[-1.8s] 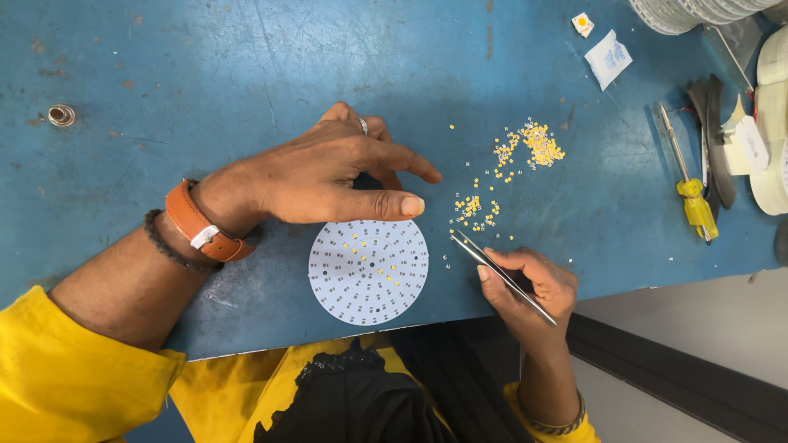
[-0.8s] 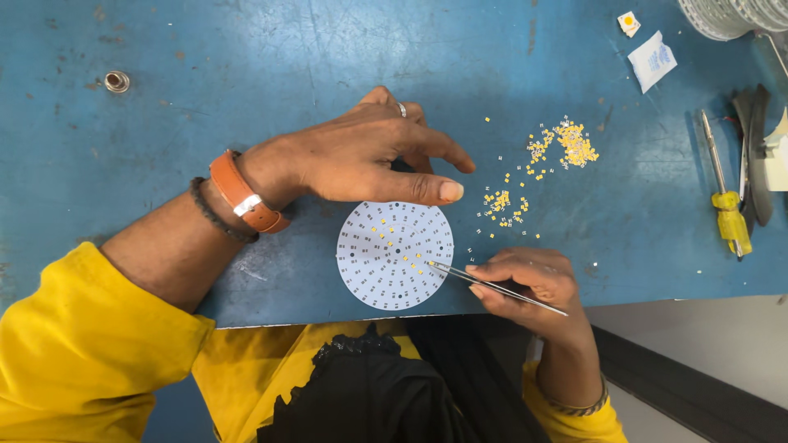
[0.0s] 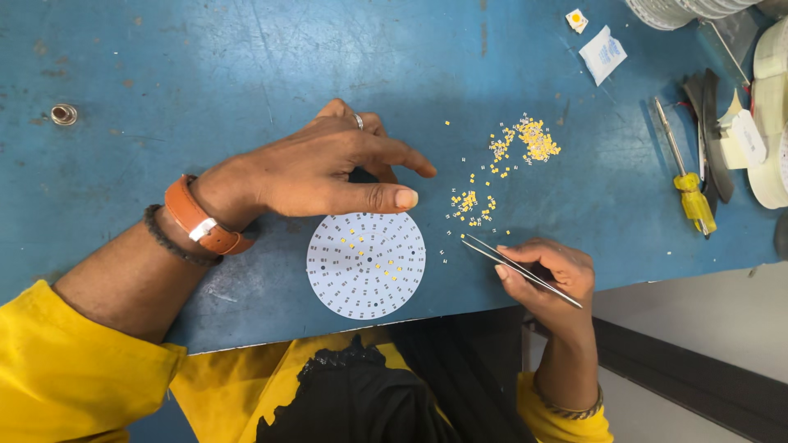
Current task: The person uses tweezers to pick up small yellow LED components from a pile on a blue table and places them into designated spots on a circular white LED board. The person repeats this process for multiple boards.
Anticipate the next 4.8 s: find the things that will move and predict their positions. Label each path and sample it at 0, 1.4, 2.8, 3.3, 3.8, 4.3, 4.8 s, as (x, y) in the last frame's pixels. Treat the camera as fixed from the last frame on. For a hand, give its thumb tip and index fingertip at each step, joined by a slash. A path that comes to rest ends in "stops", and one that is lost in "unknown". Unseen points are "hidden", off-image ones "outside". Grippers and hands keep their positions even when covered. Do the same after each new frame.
metal tweezers: (522, 271) (474, 291) (517, 263) (510, 265) (514, 273) (487, 288) (521, 258)
right hand: (498, 264)/(506, 251) (448, 293)/(447, 272) (487, 255)/(496, 241) (485, 258)/(493, 240) (486, 271)/(487, 253) (462, 294)/(461, 273) (495, 246)/(502, 238)

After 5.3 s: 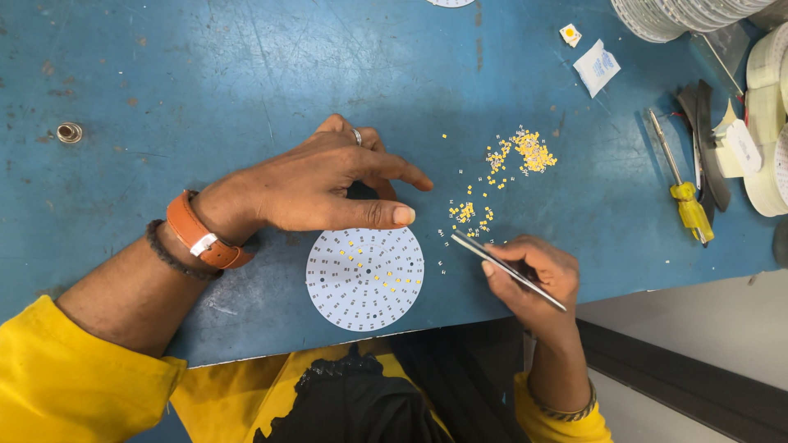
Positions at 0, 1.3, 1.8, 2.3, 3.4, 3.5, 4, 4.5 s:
metal tweezers: (510, 272) (507, 281) (481, 314) (555, 257) (492, 315) (476, 330) (461, 330) (493, 305)
right hand: (484, 261)/(490, 246) (482, 280)/(484, 263) (452, 314)/(456, 299) (535, 239)/(544, 232) (463, 299)/(472, 288) (451, 314)/(461, 305) (433, 318)/(441, 305) (467, 291)/(480, 279)

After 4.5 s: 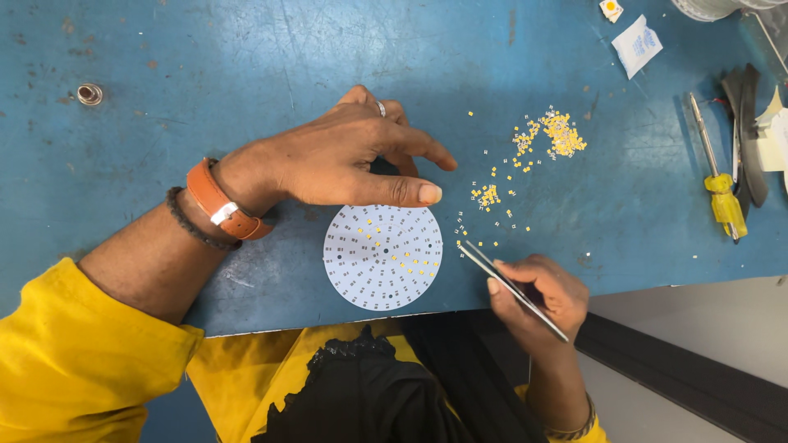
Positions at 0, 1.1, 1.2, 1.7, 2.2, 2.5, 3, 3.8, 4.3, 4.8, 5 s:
metal tweezers: (515, 290) (513, 286) (513, 287) (480, 332) (512, 308) (514, 286) (463, 337) (507, 324) (522, 299) (466, 351) (461, 349)
right hand: (488, 275)/(502, 263) (488, 271)/(501, 259) (487, 271)/(500, 261) (457, 312)/(469, 308) (487, 287)/(499, 276) (488, 271)/(502, 259) (445, 313)/(458, 309) (488, 299)/(500, 292) (503, 280)/(514, 269) (444, 328)/(452, 323) (441, 327)/(451, 322)

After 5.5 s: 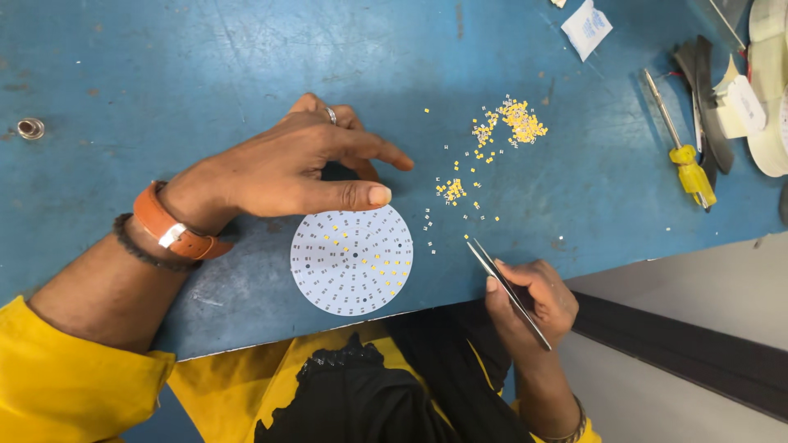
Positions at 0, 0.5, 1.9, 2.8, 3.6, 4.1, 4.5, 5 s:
metal tweezers: (510, 294) (485, 316) (496, 240) (478, 279) (463, 297) (463, 291) (470, 304) (417, 358)
left hand: (385, 208)/(402, 168) (384, 205)/(399, 167) (377, 197)/(393, 162) (376, 199)/(390, 162) (375, 200)/(390, 163) (375, 202)/(387, 164) (374, 202)/(387, 164) (373, 205)/(385, 171)
right hand: (489, 274)/(502, 265) (463, 295)/(474, 291) (477, 224)/(494, 213) (454, 263)/(464, 247) (437, 287)/(446, 270) (438, 283)/(446, 266) (443, 291)/(453, 281) (397, 335)/(408, 334)

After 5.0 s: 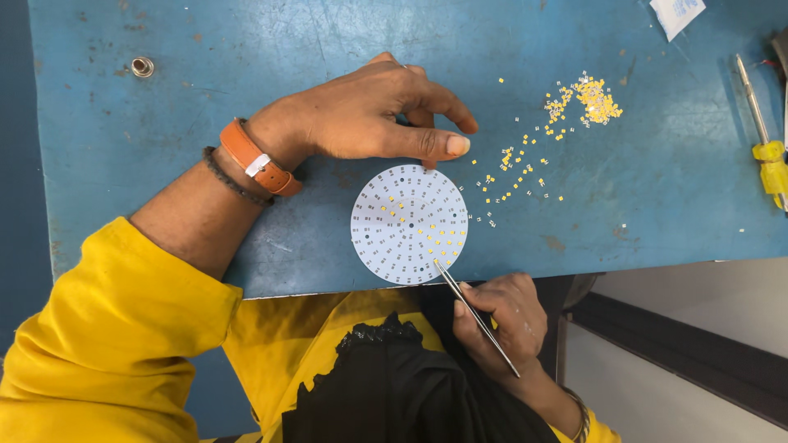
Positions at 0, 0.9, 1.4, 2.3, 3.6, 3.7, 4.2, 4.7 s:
metal tweezers: (478, 320) (533, 254) (487, 328) (561, 254) (458, 311) (458, 310) (563, 238) (567, 237)
right hand: (458, 296)/(471, 295) (512, 236)/(526, 225) (466, 306)/(476, 302) (540, 234)/(551, 229) (438, 288)/(452, 285) (437, 288)/(453, 283) (544, 224)/(553, 218) (544, 232)/(552, 217)

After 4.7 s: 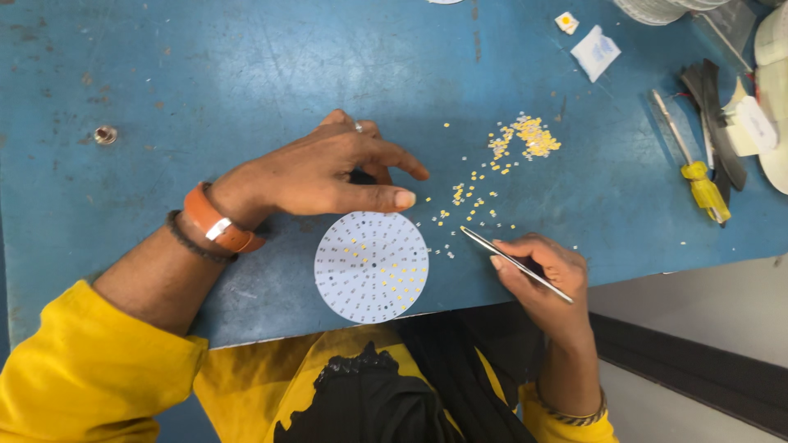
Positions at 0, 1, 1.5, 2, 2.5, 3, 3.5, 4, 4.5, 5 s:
metal tweezers: (517, 265) (493, 277) (499, 316) (412, 274) (475, 332) (675, 226) (654, 117) (553, 213) (477, 172) (531, 185)
round white LED board: (371, 266) (369, 276) (368, 275) (288, 236) (302, 235) (304, 229) (303, 231) (302, 249) (303, 259) (303, 259)
pile of small yellow LEDs: (532, 138) (532, 138) (532, 138) (532, 138) (532, 138) (532, 138) (532, 138) (490, 146) (500, 132) (475, 139)
left hand: (412, 209)/(420, 178) (410, 223)/(421, 194) (311, 117)/(341, 145) (236, 47)/(297, 82) (207, 32)/(296, 72) (277, 69)/(310, 93) (277, 73)/(313, 93) (274, 104)/(331, 117) (284, 119)/(330, 127) (292, 131)/(321, 124)
right hand: (497, 261)/(501, 246) (470, 282)/(468, 266) (500, 310)/(485, 316) (405, 263)/(398, 272) (472, 339)/(465, 326) (679, 203)/(674, 189) (646, 85)/(636, 63) (555, 207)/(528, 184) (474, 167)/(449, 165) (519, 155)/(497, 145)

